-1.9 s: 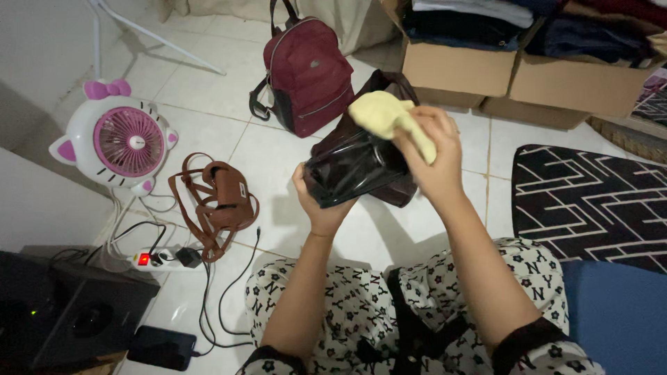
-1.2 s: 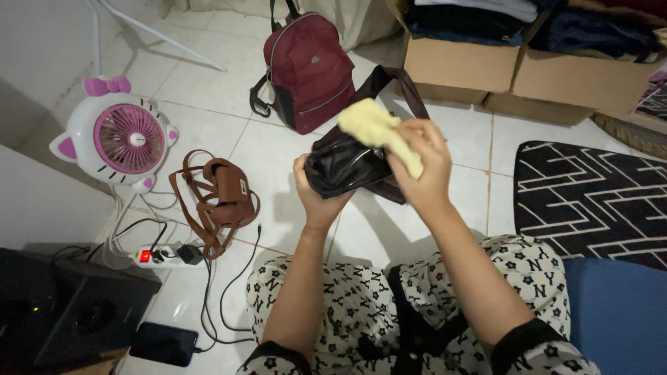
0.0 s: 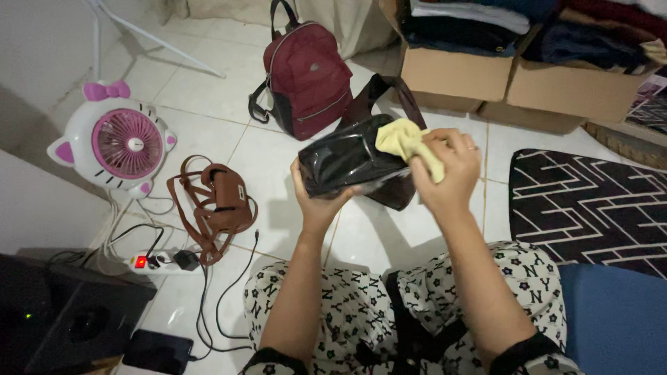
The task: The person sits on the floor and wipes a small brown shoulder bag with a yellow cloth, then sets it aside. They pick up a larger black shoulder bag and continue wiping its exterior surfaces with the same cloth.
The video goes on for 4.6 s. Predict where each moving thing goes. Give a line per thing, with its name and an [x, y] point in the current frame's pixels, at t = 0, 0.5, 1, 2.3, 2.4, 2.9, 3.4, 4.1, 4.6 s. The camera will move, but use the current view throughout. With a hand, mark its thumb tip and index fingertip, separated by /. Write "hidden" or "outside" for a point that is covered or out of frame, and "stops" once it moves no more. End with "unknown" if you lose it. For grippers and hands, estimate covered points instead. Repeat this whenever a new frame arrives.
glossy black handbag: [349, 157] [345, 159] [348, 160] [335, 157] [331, 156] [343, 159] [314, 153] [307, 158] [314, 159]
yellow cloth: [407, 144] [398, 147] [409, 143] [408, 168] [407, 178] [422, 178] [386, 166] [364, 147] [366, 193]
left hand: [359, 188]/[311, 153] [357, 187]/[308, 152] [346, 178]/[322, 155] [327, 177]/[308, 157] [322, 177]/[306, 157] [339, 182]/[328, 160] [294, 171]/[302, 154] [278, 165]/[298, 145] [280, 168]/[301, 142]
right hand: [415, 158]/[420, 144] [403, 173]/[403, 152] [414, 169]/[417, 148] [392, 172]/[406, 162] [392, 175]/[413, 169] [423, 169]/[404, 144] [376, 176]/[379, 145] [359, 173]/[371, 130] [357, 207]/[363, 189]

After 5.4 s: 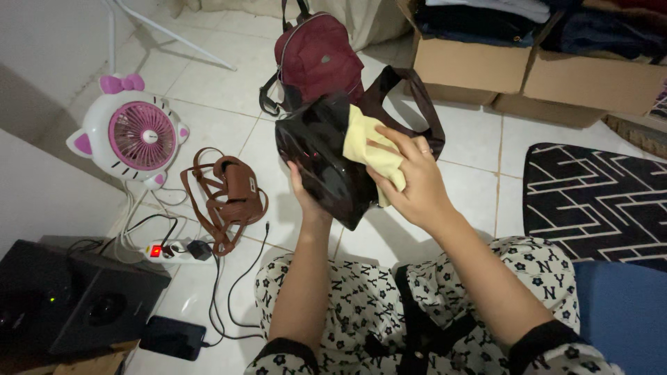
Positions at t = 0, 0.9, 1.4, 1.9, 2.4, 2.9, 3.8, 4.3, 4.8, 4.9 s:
glossy black handbag: [325, 159] [324, 156] [318, 157] [333, 155] [332, 154] [333, 149] [349, 161] [351, 160] [334, 157] [329, 157]
yellow cloth: [371, 149] [455, 177] [360, 165] [387, 201] [420, 172] [372, 177] [399, 147] [407, 138] [371, 169] [374, 165]
left hand: [289, 162]/[313, 140] [295, 161]/[320, 149] [294, 162]/[316, 141] [295, 162]/[321, 141] [294, 164]/[320, 143] [302, 163]/[332, 148] [311, 163]/[340, 152] [312, 163]/[343, 151] [298, 168]/[328, 152] [294, 169]/[323, 154]
right hand: [372, 176]/[368, 147] [460, 184]/[459, 182] [349, 209]/[359, 151] [364, 208]/[391, 194] [407, 183]/[425, 162] [377, 193]/[373, 165] [387, 169]/[408, 145] [405, 143]/[421, 134] [373, 191]/[369, 160] [376, 185]/[374, 157]

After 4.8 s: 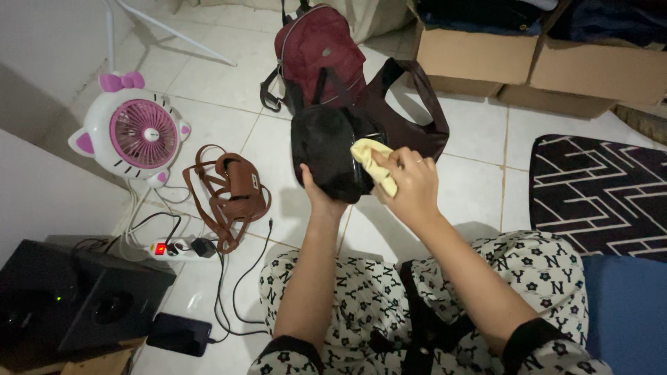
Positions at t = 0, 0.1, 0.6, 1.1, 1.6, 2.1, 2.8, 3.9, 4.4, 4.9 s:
glossy black handbag: [336, 152] [331, 152] [338, 151] [341, 156] [331, 159] [322, 162] [361, 155] [367, 147] [377, 144] [364, 156]
yellow cloth: [373, 164] [377, 159] [419, 175] [391, 146] [412, 150] [362, 152] [486, 145] [442, 93] [386, 180] [464, 94]
left hand: [300, 163]/[330, 147] [295, 164]/[325, 149] [301, 161]/[329, 145] [306, 157]/[332, 141] [317, 150]/[346, 136] [305, 163]/[328, 141] [367, 180]/[314, 150] [388, 181]/[397, 175] [395, 201]/[397, 197] [376, 176]/[346, 157]
right hand: [375, 186]/[372, 155] [379, 180]/[377, 151] [420, 174]/[427, 169] [399, 144]/[387, 143] [411, 147]/[402, 149] [357, 169]/[350, 163] [494, 142]/[491, 133] [435, 110]/[445, 103] [389, 205]/[392, 182] [476, 96]/[478, 89]

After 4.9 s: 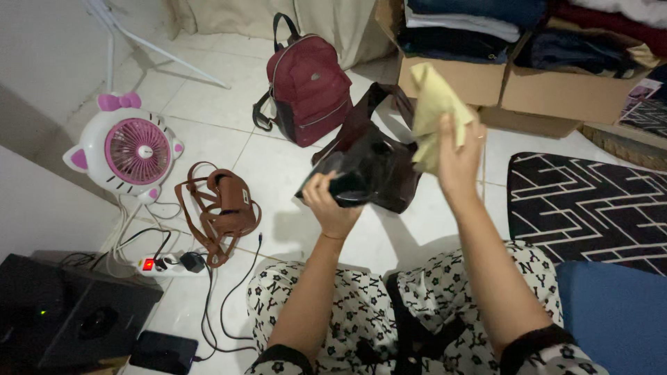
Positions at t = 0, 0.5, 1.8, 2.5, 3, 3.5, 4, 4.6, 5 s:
glossy black handbag: [349, 172] [325, 195] [352, 182] [336, 186] [335, 190] [330, 193] [328, 189] [331, 193] [333, 188]
yellow cloth: [437, 115] [339, 174] [403, 144] [407, 153] [402, 162] [397, 183] [388, 182] [394, 187] [404, 170]
left hand: [361, 191]/[332, 173] [349, 188]/[313, 171] [315, 186]/[305, 169] [279, 177]/[304, 159] stops
right hand: [447, 116]/[449, 110] [337, 201]/[332, 177] [401, 146]/[414, 148] [404, 172]/[403, 149] [416, 144]/[405, 134] [399, 175]/[394, 172] [383, 170]/[384, 174] [384, 193]/[385, 172] [397, 155]/[395, 145]

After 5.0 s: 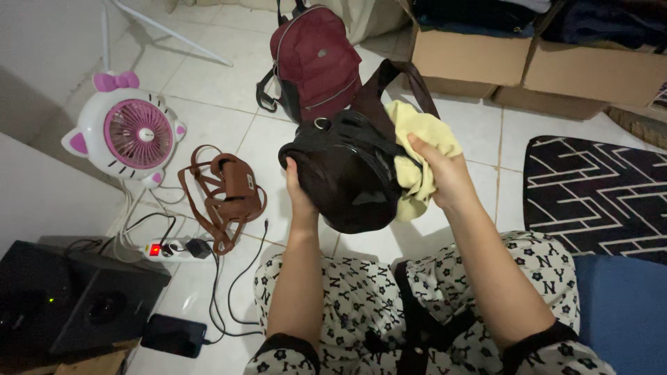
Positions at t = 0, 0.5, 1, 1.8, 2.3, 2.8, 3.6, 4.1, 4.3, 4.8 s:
glossy black handbag: [342, 172] [336, 165] [346, 172] [356, 183] [354, 191] [356, 187] [348, 181] [336, 160] [339, 165] [352, 165]
yellow cloth: [420, 154] [421, 146] [401, 141] [430, 132] [426, 207] [422, 209] [456, 218] [425, 137] [367, 133] [410, 168]
left hand: [285, 158]/[308, 142] [280, 153]/[303, 132] [297, 151]/[325, 133] [304, 150]/[330, 136] [303, 150]/[333, 138] [301, 151]/[328, 135] [284, 154]/[310, 138] [276, 166]/[299, 148] [293, 165]/[300, 153] [317, 161]/[307, 150]
right hand: [413, 138]/[411, 127] [433, 142]/[428, 123] [387, 166]/[413, 116] [438, 125]/[434, 106] [423, 199]/[407, 188] [419, 202]/[405, 190] [426, 201]/[422, 200] [435, 124]/[443, 103] [364, 153]/[381, 114] [408, 127]/[405, 131]

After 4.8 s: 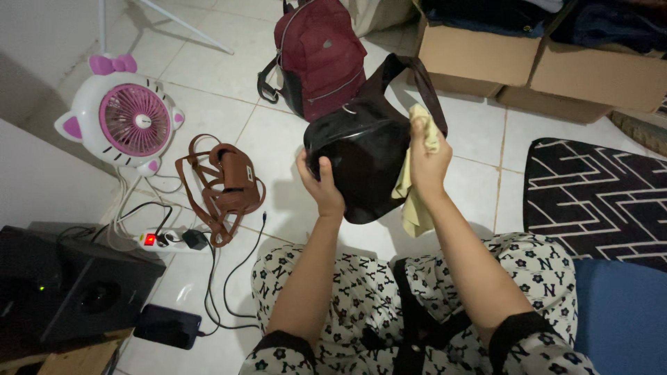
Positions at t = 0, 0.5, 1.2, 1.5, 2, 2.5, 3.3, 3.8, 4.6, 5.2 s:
glossy black handbag: [359, 161] [350, 147] [354, 168] [349, 155] [360, 136] [381, 148] [388, 145] [421, 159] [353, 127] [380, 127]
yellow cloth: [417, 167] [400, 121] [382, 160] [414, 146] [416, 184] [463, 152] [494, 145] [373, 123] [497, 141] [377, 150]
left hand: [323, 157]/[313, 146] [361, 162]/[316, 146] [378, 177]/[339, 149] [380, 177]/[358, 156] [390, 183]/[392, 176] [409, 194]/[412, 192] [343, 153]/[332, 139] [347, 164]/[338, 153] [294, 151]/[301, 137] [325, 160]/[317, 146]
right hand: [417, 125]/[414, 129] [403, 127]/[422, 105] [385, 179]/[376, 168] [428, 148]/[419, 126] [441, 175]/[426, 168] [439, 134]/[447, 122] [531, 122]/[521, 113] [351, 160]/[359, 128] [537, 135]/[513, 119] [348, 167]/[364, 148]

